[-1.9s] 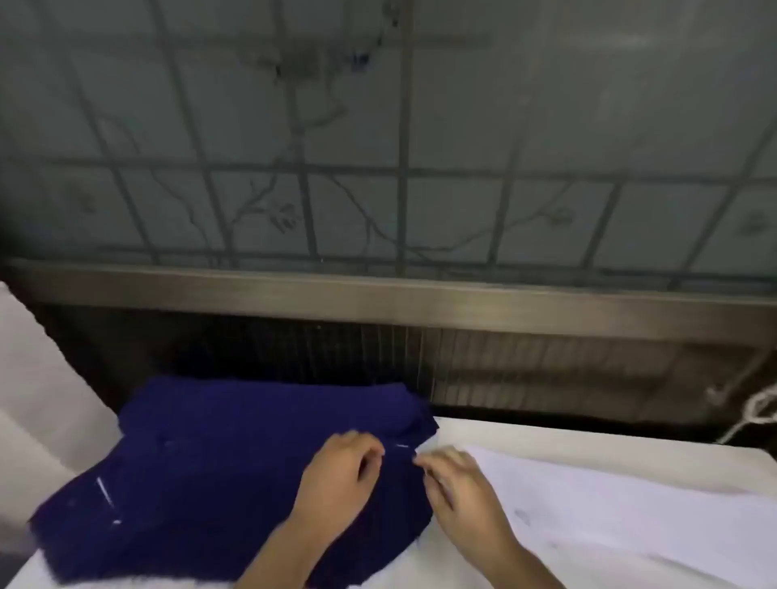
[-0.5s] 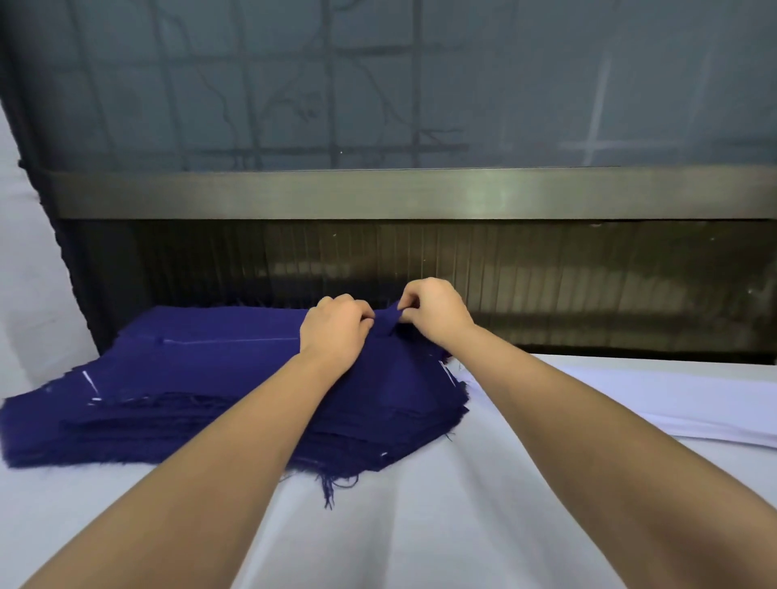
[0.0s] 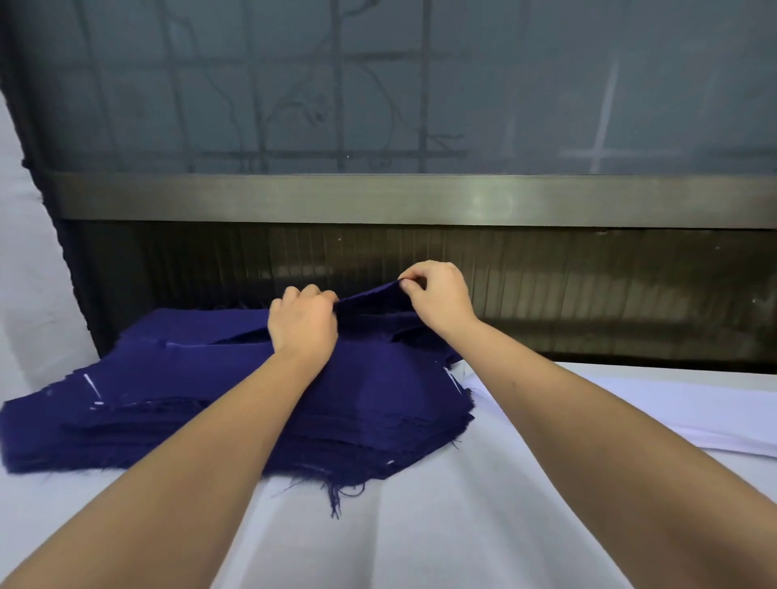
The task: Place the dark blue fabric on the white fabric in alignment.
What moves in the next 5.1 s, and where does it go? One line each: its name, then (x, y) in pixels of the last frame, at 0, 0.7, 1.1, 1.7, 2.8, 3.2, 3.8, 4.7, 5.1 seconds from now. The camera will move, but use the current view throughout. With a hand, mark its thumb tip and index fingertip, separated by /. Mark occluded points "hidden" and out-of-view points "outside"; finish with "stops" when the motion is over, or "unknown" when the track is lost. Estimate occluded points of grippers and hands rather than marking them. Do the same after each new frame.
dark blue fabric strip: (330, 311) (398, 359) (505, 468) (569, 490) (575, 508) stops
white fabric strip: (662, 407) (662, 407) (662, 407) (662, 407) (662, 407) (704, 410) (636, 400) (583, 482) (581, 488)
left hand: (329, 303)/(332, 294) (324, 365)/(328, 357) (417, 495)/(412, 489) (460, 547)/(463, 525) (512, 392)/(508, 372) (515, 365)/(517, 360) (467, 347)/(478, 374) (413, 452)/(427, 448) (405, 467)/(420, 460)
right hand: (406, 276)/(396, 278) (590, 379)/(578, 380) (748, 487)/(739, 513) outside (538, 391)/(528, 394) (538, 372)/(534, 388) (673, 388)/(637, 371) outside outside

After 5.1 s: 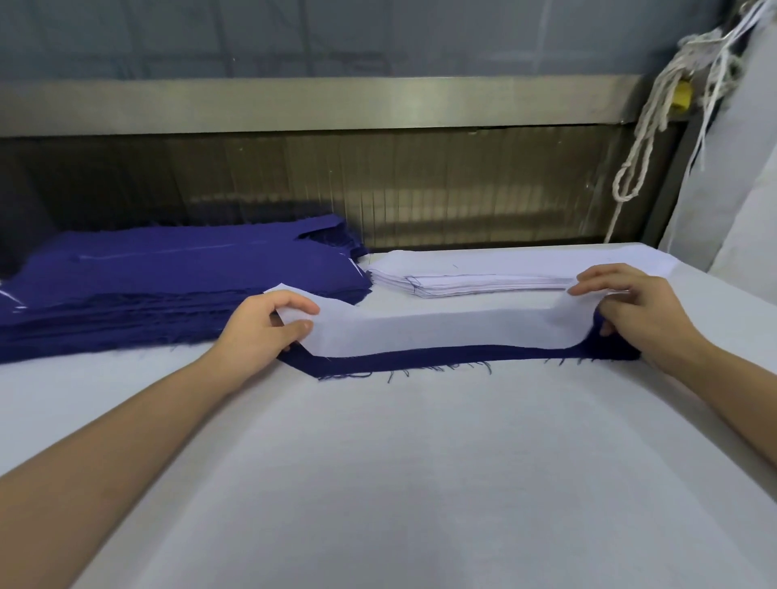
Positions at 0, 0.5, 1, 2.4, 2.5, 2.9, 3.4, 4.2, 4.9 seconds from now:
white fabric strip: (449, 329) (453, 328) (453, 331) (459, 335) (458, 336) (457, 335) (457, 335) (455, 344) (455, 344)
white fabric strip: (520, 264) (520, 264) (520, 264) (520, 264) (520, 264) (520, 264) (520, 264) (520, 264) (537, 257)
left hand: (308, 321)/(318, 313) (309, 326)/(319, 312) (314, 321)/(309, 318) (315, 349)/(326, 336) (314, 350)/(325, 336) (306, 331)/(315, 326) (298, 327)/(303, 325) (402, 265)/(402, 251) (416, 242)/(416, 246)
right hand: (605, 304)/(570, 297) (584, 315)/(569, 312) (598, 318)/(572, 321) (591, 323)/(576, 323) (592, 325)/(577, 322) (600, 326)/(578, 322) (592, 303)/(584, 311) (456, 259)/(449, 268) (443, 242)/(441, 249)

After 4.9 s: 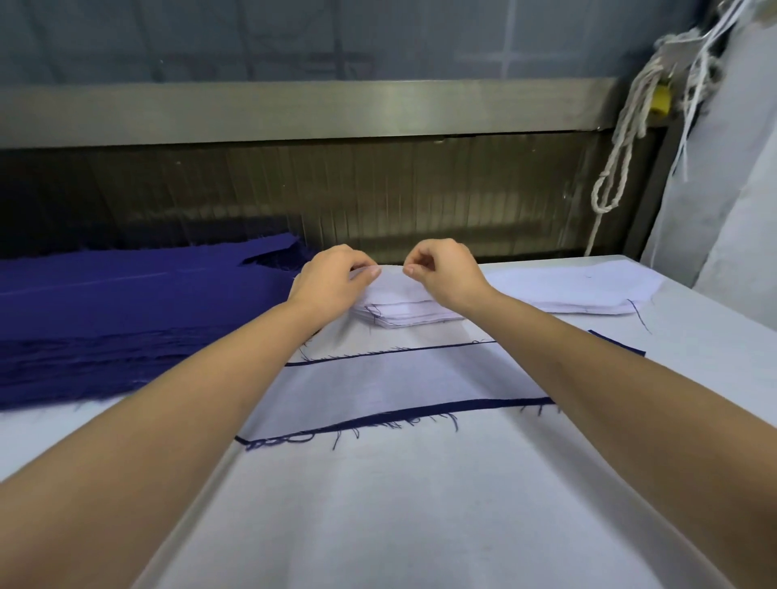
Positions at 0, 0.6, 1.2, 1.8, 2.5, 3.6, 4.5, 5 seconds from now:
white fabric strip: (507, 285) (471, 284) (422, 340) (417, 368) (418, 364) (426, 370) stops
left hand: (375, 266)/(377, 269) (312, 269)/(321, 272) (255, 343)/(267, 336) (226, 347)/(241, 320) (229, 380)/(251, 361) (245, 388)/(261, 383) (231, 388)/(255, 388) (238, 391)/(259, 390)
right hand: (407, 265)/(404, 272) (509, 268)/(488, 262) (533, 331)/(517, 323) (589, 337)/(544, 325) (581, 342)/(547, 345) (588, 352)/(556, 348) (587, 348)/(553, 346) (581, 349)/(559, 353)

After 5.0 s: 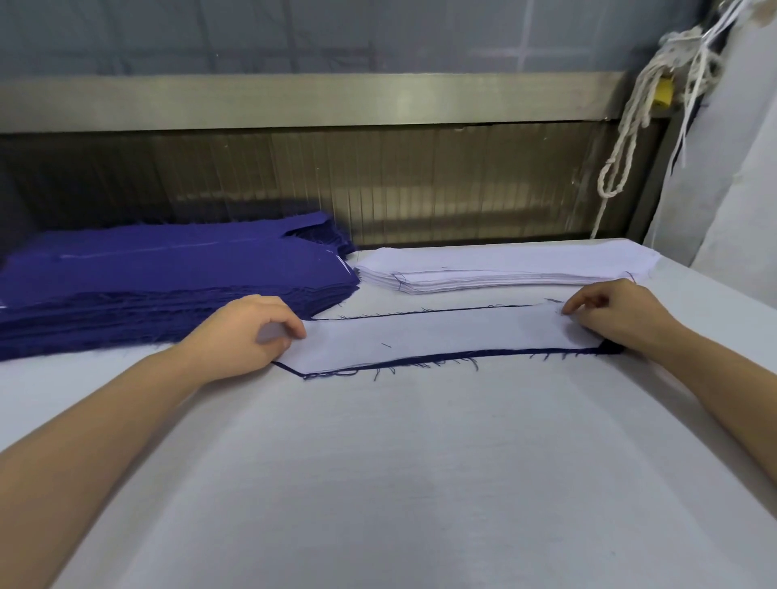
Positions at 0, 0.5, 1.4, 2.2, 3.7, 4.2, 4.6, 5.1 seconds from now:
dark blue fabric strip: (182, 237) (182, 237) (182, 237) (172, 230) (349, 238) (399, 278) (409, 290) (421, 322)
left hand: (288, 338)/(307, 337) (293, 313)/(299, 318) (257, 246)/(257, 233) (262, 248)/(272, 220) (295, 267)/(310, 235) (276, 305)/(294, 289) (253, 311)/(271, 295) (254, 328)/(286, 299)
right hand: (583, 312)/(564, 316) (516, 296)/(505, 298) (304, 215)/(296, 211) (290, 176)/(284, 176) (483, 210)/(475, 232) (543, 270)/(547, 283) (558, 281)/(559, 284) (568, 286)/(560, 294)

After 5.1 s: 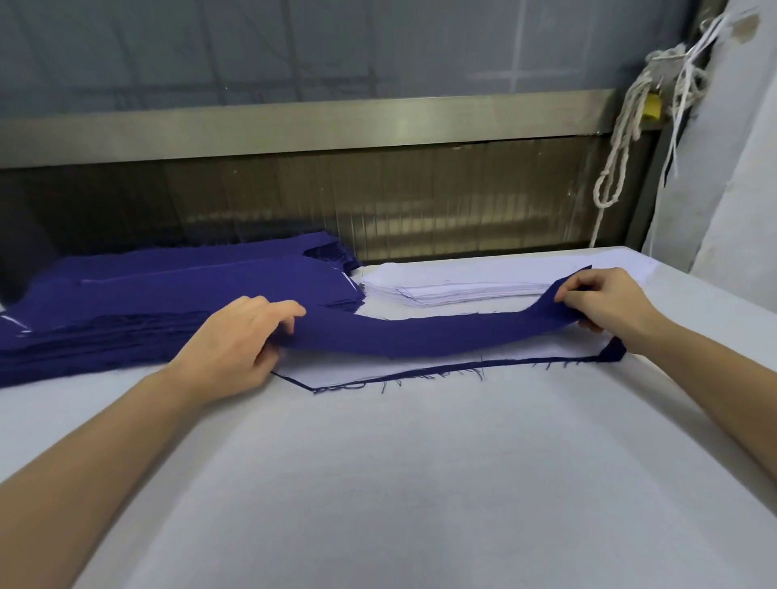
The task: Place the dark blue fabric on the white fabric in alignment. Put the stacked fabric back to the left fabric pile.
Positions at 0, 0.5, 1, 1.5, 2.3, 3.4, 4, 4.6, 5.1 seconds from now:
dark blue fabric strip: (425, 335) (436, 339) (439, 332) (443, 350) (449, 348) (455, 347) (455, 341) (453, 323) (404, 309)
left hand: (266, 345)/(296, 316) (250, 342)/(277, 325) (253, 330)/(277, 325) (277, 341)/(283, 343) (266, 356)/(290, 349) (287, 347)/(303, 333) (301, 357)/(327, 315) (302, 352)/(321, 316) (250, 296)/(255, 286)
right hand: (567, 296)/(559, 304) (569, 303)/(553, 294) (598, 299)/(566, 307) (587, 309)/(571, 314) (600, 312)/(579, 310) (601, 305)/(607, 309) (590, 280)/(590, 281) (597, 262)/(594, 264) (554, 271)/(561, 268)

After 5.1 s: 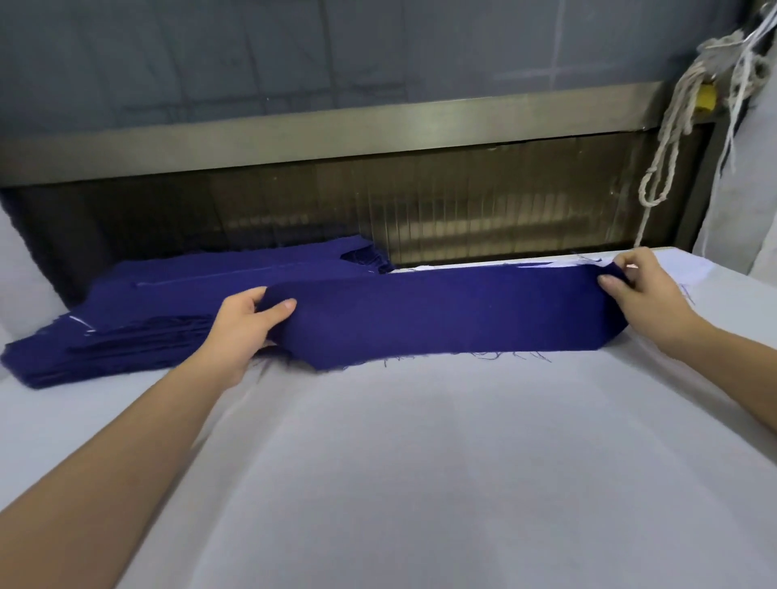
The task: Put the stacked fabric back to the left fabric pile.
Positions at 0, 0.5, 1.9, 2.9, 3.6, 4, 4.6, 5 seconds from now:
dark blue fabric strip: (443, 312) (266, 289) (188, 288) (210, 286) stops
dark blue fabric strip: (240, 261) (240, 261) (240, 261) (229, 260) (242, 253) (259, 245) (370, 281) (421, 318)
left hand: (292, 299)/(297, 289) (161, 278)/(148, 266) (84, 304)/(81, 296) (283, 253)/(284, 251) (269, 243)/(268, 234) (228, 239)/(235, 233) (288, 284)/(296, 274) (327, 342)/(347, 324)
right hand: (601, 273)/(608, 271) (445, 252)/(456, 235) (365, 254)/(365, 262) (339, 241)/(338, 242) (321, 213)/(312, 217) (382, 219)/(365, 221) (518, 297)/(514, 299) (546, 280)/(565, 319)

